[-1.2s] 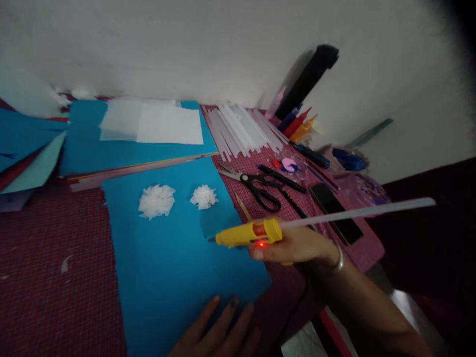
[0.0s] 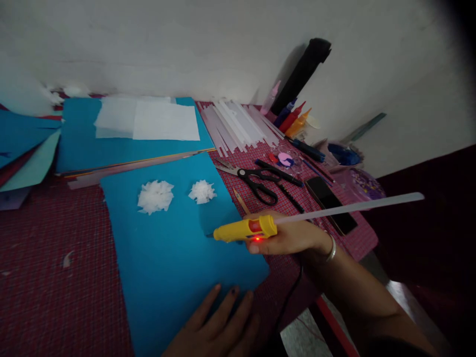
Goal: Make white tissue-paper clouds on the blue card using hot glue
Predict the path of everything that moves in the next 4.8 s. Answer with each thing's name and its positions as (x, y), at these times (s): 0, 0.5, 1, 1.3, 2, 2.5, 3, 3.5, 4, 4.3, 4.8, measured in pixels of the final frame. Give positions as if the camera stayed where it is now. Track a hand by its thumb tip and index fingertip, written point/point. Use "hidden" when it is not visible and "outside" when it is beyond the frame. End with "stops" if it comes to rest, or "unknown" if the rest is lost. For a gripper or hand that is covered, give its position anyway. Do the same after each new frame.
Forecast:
yellow hot glue gun: (248, 230) (248, 231) (248, 230) (248, 230) (248, 230) (247, 230) (247, 229) (248, 229) (218, 238) (213, 248) (216, 250)
left hand: (248, 353)/(260, 323) (246, 347)/(259, 321) (248, 346)/(260, 321) (247, 346)/(259, 321) (247, 347)/(259, 320) (248, 346)/(261, 318) (247, 348)/(260, 318) (247, 344)/(260, 317) (252, 339)/(260, 315) (254, 343)/(264, 314) (252, 344)/(262, 317)
right hand: (248, 254)/(243, 245) (247, 254)/(245, 246) (247, 254)/(248, 246) (247, 255)/(246, 245) (247, 253)/(249, 245) (245, 251)/(242, 242) (245, 252)/(242, 242) (246, 253)/(243, 243) (208, 269)/(225, 255) (203, 276)/(222, 263) (208, 278)/(222, 265)

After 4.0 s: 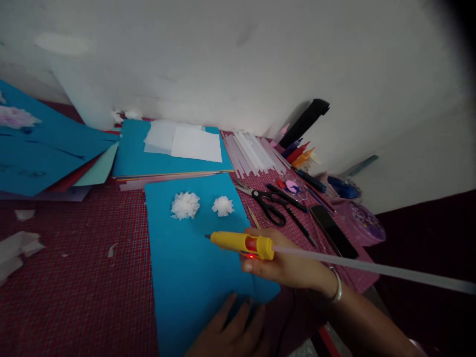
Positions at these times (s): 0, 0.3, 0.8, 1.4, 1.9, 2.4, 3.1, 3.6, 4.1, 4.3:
yellow hot glue gun: (245, 245) (238, 254) (240, 257) (248, 253) (255, 260) (249, 261) (248, 261) (248, 260) (248, 257) (248, 253)
left hand: (264, 355)/(272, 331) outside/(275, 330) outside/(273, 333) (262, 353)/(271, 334) outside/(272, 331) (203, 327)/(204, 322) (204, 324)/(205, 321) (200, 322)/(204, 327) (201, 321)/(204, 324) (200, 321)/(205, 323)
right hand: (239, 269)/(248, 261) (231, 276)/(244, 269) (235, 279)/(242, 272) (241, 276)/(254, 268) (246, 280)/(248, 270) (234, 286)/(231, 262) (235, 291)/(236, 268) (233, 287)/(232, 264) (236, 284)/(240, 266) (234, 281)/(242, 265)

